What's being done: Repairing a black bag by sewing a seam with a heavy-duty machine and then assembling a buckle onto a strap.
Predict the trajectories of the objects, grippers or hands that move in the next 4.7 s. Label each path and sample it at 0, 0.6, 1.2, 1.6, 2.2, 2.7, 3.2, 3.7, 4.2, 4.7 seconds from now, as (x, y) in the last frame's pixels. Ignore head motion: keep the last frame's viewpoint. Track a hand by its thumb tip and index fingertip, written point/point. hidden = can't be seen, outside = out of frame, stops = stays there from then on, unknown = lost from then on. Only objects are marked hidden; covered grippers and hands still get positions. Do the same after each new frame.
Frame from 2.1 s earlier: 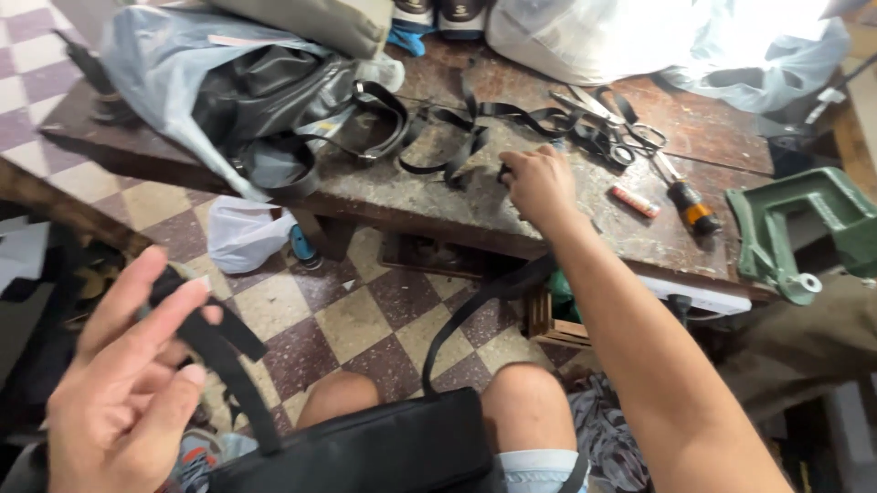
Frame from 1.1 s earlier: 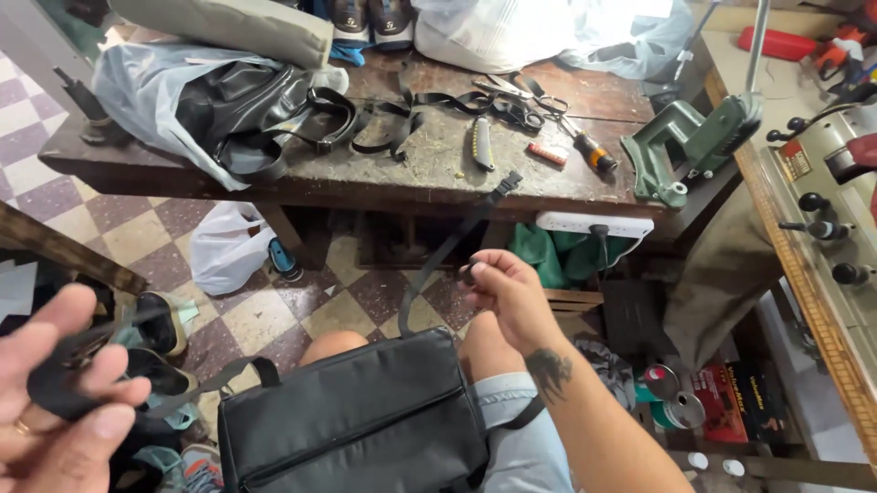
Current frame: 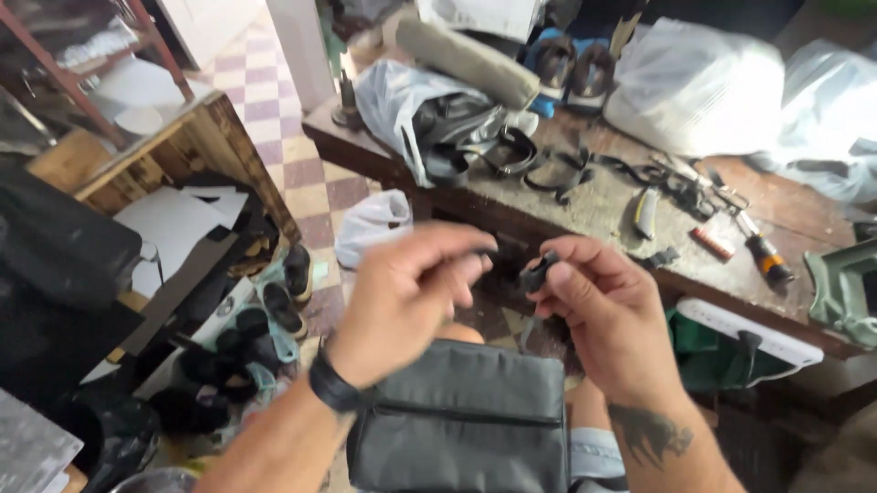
black bag with straps: (463, 418) (460, 425) (464, 423) (466, 425) (464, 422) (470, 423) (477, 422) (482, 420) stops
black plastic buckle: (537, 274) (526, 317) (524, 328) (523, 328) (522, 330) (526, 333) (528, 335) (529, 333) (533, 337) (537, 342)
left hand: (474, 267)/(484, 241) (507, 331)/(511, 322) (507, 334)/(510, 329) (504, 338)/(510, 337) (505, 339)/(514, 342) (515, 340)/(519, 341) (522, 344)/(525, 297) (522, 347)/(529, 314) (518, 342)/(538, 312) (525, 345)/(538, 314)
right hand: (554, 272)/(545, 253) (543, 314)/(534, 293) (538, 321)/(534, 303) (540, 324)/(536, 307) (539, 326)/(537, 310) (541, 329)/(539, 311) (543, 328)/(543, 313) (543, 325)/(545, 313) (548, 333)/(546, 319) (549, 336)/(547, 322)

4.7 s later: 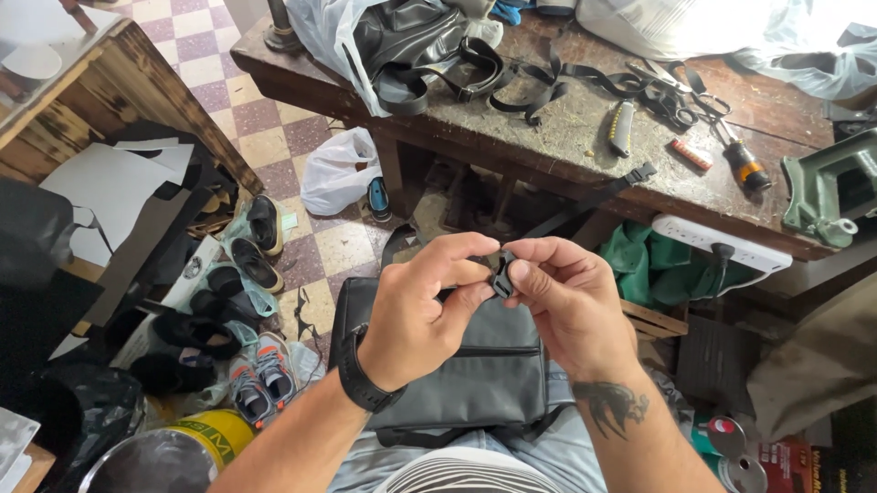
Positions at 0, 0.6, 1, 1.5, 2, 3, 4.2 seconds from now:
black plastic buckle: (502, 274) (499, 274) (488, 267) (488, 273) (496, 257) (529, 246) (521, 230)
left hand: (485, 279)/(496, 244) (491, 276)/(503, 265) (486, 280)/(499, 275) (500, 295)/(513, 255) (499, 272)/(517, 234) (515, 245)/(531, 235) (505, 239)/(532, 205)
right hand: (514, 266)/(512, 252) (508, 264)/(508, 259) (494, 281)/(495, 276) (508, 287)/(510, 286) (527, 274)/(512, 263) (545, 249)/(546, 239) (536, 241)/(538, 231)

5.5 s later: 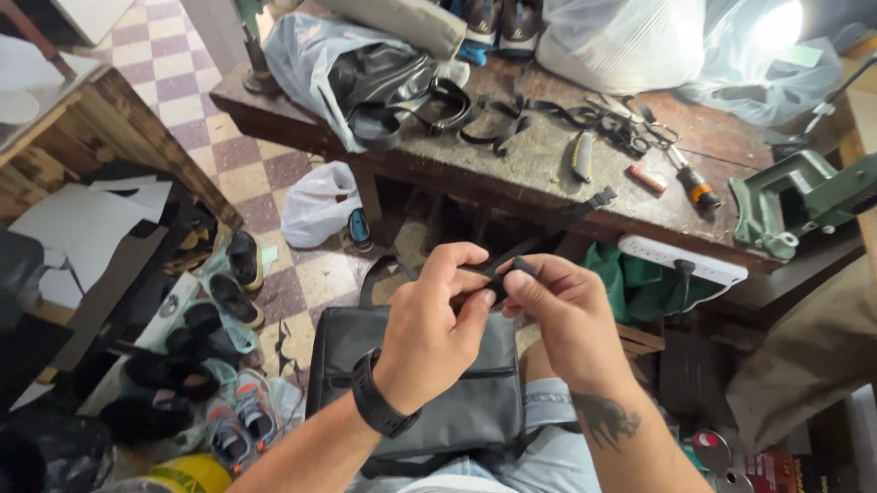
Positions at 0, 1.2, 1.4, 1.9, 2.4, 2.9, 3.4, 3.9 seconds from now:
black bag with straps: (418, 383) (418, 381) (418, 381) (419, 380) (407, 378) (343, 402) outside outside
black plastic buckle: (510, 277) (504, 288) (503, 289) (500, 291) (505, 299) (425, 305) outside hidden
left hand: (485, 295)/(483, 257) (480, 300)/(489, 273) (479, 298)/(488, 274) (479, 302)/(487, 270) (470, 308)/(480, 275) (400, 330)/(400, 324) outside outside
right hand: (511, 276)/(500, 273) (505, 320)/(505, 269) (502, 318)/(506, 270) (511, 304)/(512, 274) (490, 311)/(500, 285) (413, 326)/(417, 303) (336, 401)/(326, 358) outside

